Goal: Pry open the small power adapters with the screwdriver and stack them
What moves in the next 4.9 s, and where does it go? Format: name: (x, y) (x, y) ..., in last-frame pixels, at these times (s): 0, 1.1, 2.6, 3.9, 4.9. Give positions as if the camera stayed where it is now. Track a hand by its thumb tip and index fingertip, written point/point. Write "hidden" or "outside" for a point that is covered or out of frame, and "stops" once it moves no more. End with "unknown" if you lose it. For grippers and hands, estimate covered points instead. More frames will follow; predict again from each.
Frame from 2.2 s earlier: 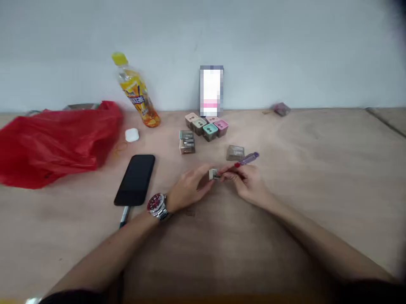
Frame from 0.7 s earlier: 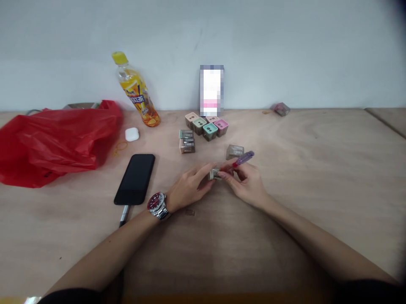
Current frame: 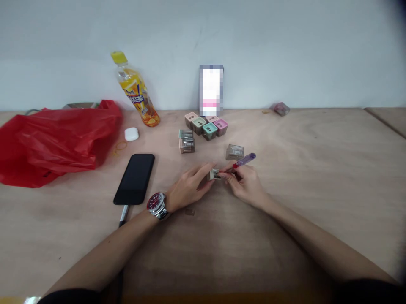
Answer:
screwdriver with purple and red handle: (236, 165) (248, 158) (218, 199) stops
cream adapter core: (214, 174) (212, 171) (209, 166) (212, 173) (182, 153)
translucent gray adapter shell: (235, 152) (235, 152) (223, 166) (220, 173) (188, 152)
left hand: (211, 181)/(217, 164) (211, 179)/(213, 160) (211, 177)/(209, 158) (213, 184)/(214, 163) (184, 162)/(187, 144)
right hand: (222, 174)/(221, 175) (228, 167)/(226, 172) (224, 175)/(219, 159) (221, 182)/(214, 166) (192, 160)/(187, 153)

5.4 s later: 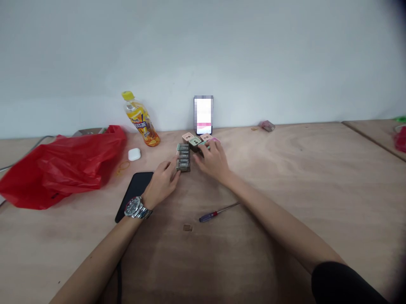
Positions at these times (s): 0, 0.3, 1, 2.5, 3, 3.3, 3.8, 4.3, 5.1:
mint green adapter core: (203, 145) (206, 149) (202, 181) (201, 182) (201, 181) (200, 182) (202, 181) (203, 183) (206, 185)
translucent gray adapter shell: (205, 155) (206, 156) (210, 181) (215, 177) (217, 177) (219, 169) stops
left hand: (179, 172)/(181, 156) (189, 178)/(193, 169) (205, 190)/(205, 174) (200, 188)/(201, 172) (200, 188)/(201, 172) (199, 189)/(201, 171) (198, 190)/(199, 173) (200, 192)/(203, 174) (202, 194)/(206, 176)
right hand: (195, 156)/(197, 149) (208, 155)/(206, 153) (209, 193)/(205, 169) (219, 183)/(212, 170) (221, 181)/(215, 168) (222, 175)/(221, 162) (225, 175)/(224, 166) (212, 189)/(207, 179) (212, 191)/(210, 184)

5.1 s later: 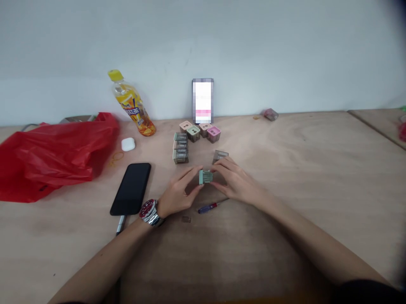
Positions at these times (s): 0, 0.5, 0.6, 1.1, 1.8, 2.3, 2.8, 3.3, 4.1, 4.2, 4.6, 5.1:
left hand: (200, 186)/(205, 168) (198, 182)/(203, 165) (197, 179)/(199, 163) (198, 177)/(197, 162) (195, 178)/(196, 161) (196, 178)/(198, 162) (196, 179)/(197, 163) (196, 179)/(197, 162) (197, 178)/(198, 162) (197, 179)/(197, 162) (198, 179)/(199, 162) (199, 184)/(206, 168)
right hand: (212, 182)/(209, 175) (216, 176)/(214, 177) (218, 173)/(216, 174) (216, 178)/(215, 178) (213, 176)/(214, 175) (217, 175)/(218, 177) (216, 178)/(218, 180) (215, 179)/(216, 181) (215, 179)/(215, 180) (215, 178)/(215, 180) (215, 177)/(214, 174) (211, 179)/(215, 169)

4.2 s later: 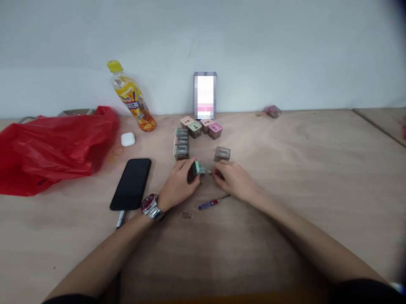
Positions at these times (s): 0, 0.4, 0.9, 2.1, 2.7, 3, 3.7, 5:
mint green adapter core: (200, 168) (201, 168) (204, 175) (205, 176) (203, 170) (203, 170) (203, 171) (200, 166)
left hand: (198, 175)/(198, 158) (198, 175)/(200, 158) (200, 180)/(207, 164) (204, 182)/(207, 166) (201, 179)/(200, 161) (201, 178)/(201, 160) (201, 180)/(201, 161) (198, 174)/(198, 158)
right hand: (216, 174)/(216, 177) (216, 173)/(215, 171) (212, 175)/(216, 166) (211, 174)/(212, 158) (208, 167)/(215, 176) (209, 168)/(214, 173) (207, 167)/(214, 171) (222, 204)/(220, 199)

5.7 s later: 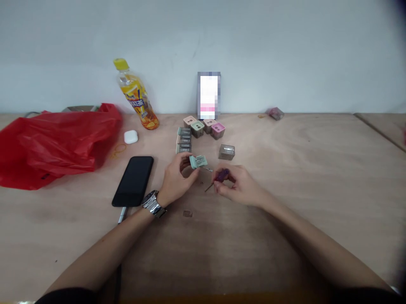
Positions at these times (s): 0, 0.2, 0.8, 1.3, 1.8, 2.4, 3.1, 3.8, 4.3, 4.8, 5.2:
screwdriver with purple and red handle: (216, 180) (221, 174) (221, 176) (221, 175) (242, 159) (238, 155) (238, 156) (228, 154) (222, 155) (225, 158) (221, 156)
mint green adapter core: (198, 161) (198, 161) (198, 161) (199, 161) (201, 164) (206, 169) stops
left hand: (199, 170)/(194, 155) (200, 170)/(194, 155) (200, 170)/(195, 156) (200, 171)/(194, 156) (201, 173)/(197, 157) (204, 177)/(203, 160) (204, 177)/(203, 160) (205, 177)/(203, 160) (206, 181)/(206, 164) stops
right hand: (217, 185)/(214, 181) (220, 174)/(219, 173) (220, 176)/(218, 177) (220, 176)/(219, 177) (241, 155)/(242, 155) (237, 153)/(238, 153) (236, 153)/(238, 154) (221, 159)/(221, 155) (215, 164)/(216, 162) (212, 168)/(217, 167) (213, 167)/(213, 164)

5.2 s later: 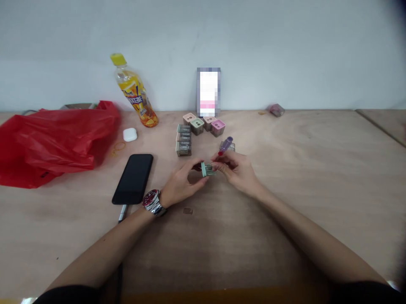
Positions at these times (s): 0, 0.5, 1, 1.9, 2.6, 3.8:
right hand: (213, 164)/(213, 162) (214, 166)/(219, 167) (215, 164)/(217, 153) (215, 164)/(214, 160) (212, 165)/(214, 163) (212, 165)/(217, 166)

